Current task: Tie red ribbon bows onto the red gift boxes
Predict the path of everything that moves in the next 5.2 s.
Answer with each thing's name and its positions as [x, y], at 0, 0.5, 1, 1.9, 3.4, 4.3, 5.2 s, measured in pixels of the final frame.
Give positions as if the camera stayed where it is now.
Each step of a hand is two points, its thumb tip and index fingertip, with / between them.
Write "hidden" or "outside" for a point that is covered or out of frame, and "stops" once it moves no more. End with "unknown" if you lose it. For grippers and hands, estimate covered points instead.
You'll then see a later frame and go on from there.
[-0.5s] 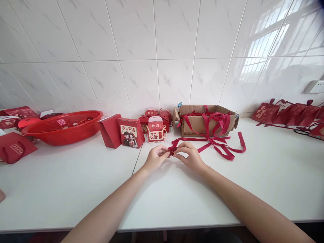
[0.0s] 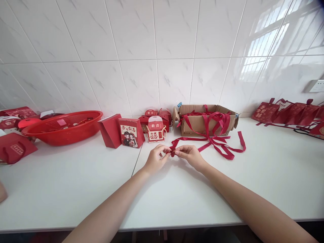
left hand: [170, 153]/[171, 152] [170, 153]/[170, 154] [169, 153]/[169, 156] [160, 146]/[159, 150] [172, 153]/[172, 155] [172, 154]/[174, 157] [115, 120]/[92, 116]

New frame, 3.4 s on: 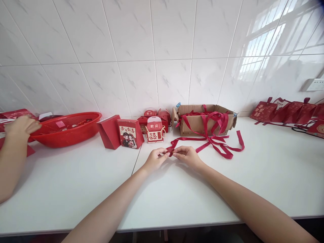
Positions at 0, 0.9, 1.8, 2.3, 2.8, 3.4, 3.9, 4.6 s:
red ribbon strip: [171, 151] [172, 150] [172, 148] [173, 147] [180, 141] [188, 137] [201, 143] [220, 158]
red gift box with window: [109, 132] [109, 132] [112, 133] [103, 133] [138, 140] [175, 136] stops
left hand: [171, 153]/[171, 155] [171, 154]/[173, 157] [113, 122]/[91, 117] [98, 125]/[76, 112] [129, 128]/[117, 116] [183, 124]/[186, 119] [189, 125]/[189, 120] [195, 141]/[195, 137]
right hand: [173, 154]/[173, 154] [173, 155]/[175, 154] [177, 151]/[179, 151] [177, 151]/[179, 150] [188, 141]/[190, 140] [194, 138]/[196, 136] [199, 137]/[200, 136] [215, 155]/[212, 149]

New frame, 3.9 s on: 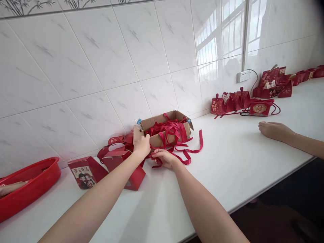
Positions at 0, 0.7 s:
red ribbon strip: [157, 163] [168, 176]
left hand: [148, 145]/[149, 139] [155, 160]/[156, 155]
right hand: [153, 157]/[156, 155] [163, 174]/[160, 169]

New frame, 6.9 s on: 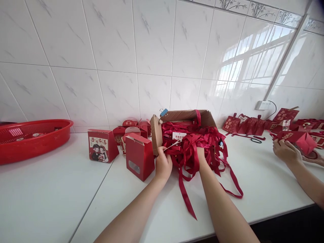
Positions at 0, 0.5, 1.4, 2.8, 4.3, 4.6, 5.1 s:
red ribbon strip: hidden hidden hidden [197, 153] [184, 179] [180, 181] [179, 173]
red gift box with window: [139, 156] [139, 156] [139, 156] [139, 156] [136, 167] [136, 170] [138, 173]
open cardboard box: [183, 134] [180, 132] [177, 133] stops
tangled bunch of red ribbons: [196, 144] [198, 140] [181, 137] stops
white printed wedding card: [174, 142] [170, 135] [170, 137] [190, 131] [173, 152] [160, 161] [155, 158]
left hand: [167, 154]/[167, 150] [169, 157]/[165, 141] [171, 156]/[164, 140] [178, 163]/[173, 149] [128, 154]/[129, 152] [130, 157]/[132, 156] [133, 157]/[129, 144]
right hand: [186, 137]/[185, 136] [191, 139]/[190, 143] [185, 139]/[185, 135] [193, 140]/[194, 139] [175, 160]/[175, 156] [168, 167]/[159, 159] [167, 157]/[161, 148]

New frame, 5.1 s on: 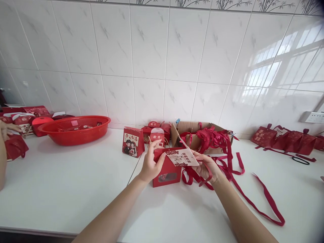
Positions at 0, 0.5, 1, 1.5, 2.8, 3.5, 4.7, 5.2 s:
red ribbon strip: [207, 177] [204, 176] [200, 172] [202, 171] [196, 167] [196, 168] [189, 165] [185, 165]
red gift box with window: [167, 169] [172, 173] [174, 175] [174, 174] [175, 173] [175, 174] [175, 173] [176, 169]
white printed wedding card: [182, 158] [186, 161] [184, 163] [183, 161] [177, 164] [177, 163] [177, 162] [177, 160]
left hand: [164, 154]/[162, 141] [166, 159]/[171, 144] [173, 159]/[176, 153] [171, 161]/[175, 148] [175, 161]/[170, 151] [175, 160]/[171, 152] [174, 161]/[171, 153] [175, 166]/[178, 159]
right hand: [195, 159]/[188, 149] [195, 153]/[194, 148] [195, 152]/[196, 152] [199, 151]/[200, 149] [193, 159]/[187, 150] [193, 159]/[187, 151] [190, 161]/[191, 160] [187, 162]/[183, 163]

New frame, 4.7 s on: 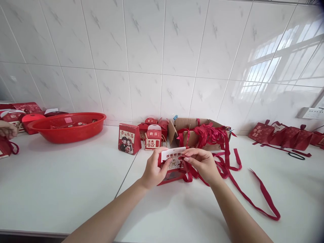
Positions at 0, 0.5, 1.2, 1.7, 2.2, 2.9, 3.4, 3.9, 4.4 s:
red ribbon strip: [185, 162] [181, 162] [182, 159] [179, 162] [177, 160] [182, 156] [181, 155] [176, 151] [169, 147]
red gift box with window: [171, 170] [172, 166] [174, 166] [173, 167] [177, 166] [182, 164] [183, 165] [183, 165] [172, 166]
white printed wedding card: [173, 159] [173, 157] [176, 160] [169, 163] [181, 160] [187, 156] [189, 155] [187, 156] [173, 163]
left hand: [170, 159]/[167, 150] [171, 163]/[174, 156] [172, 166]/[176, 162] [178, 164]/[166, 159] [172, 160]/[165, 150] [176, 164]/[171, 158] [172, 159]/[170, 157] [166, 150]/[163, 152] [163, 134]/[157, 133]
right hand: [186, 158]/[187, 157] [183, 160]/[179, 160] [181, 160]/[183, 154] [177, 163]/[179, 163] [186, 154]/[189, 156] [193, 148]/[196, 151] [194, 147]/[197, 151] [194, 148]/[197, 151] [180, 163]/[179, 163]

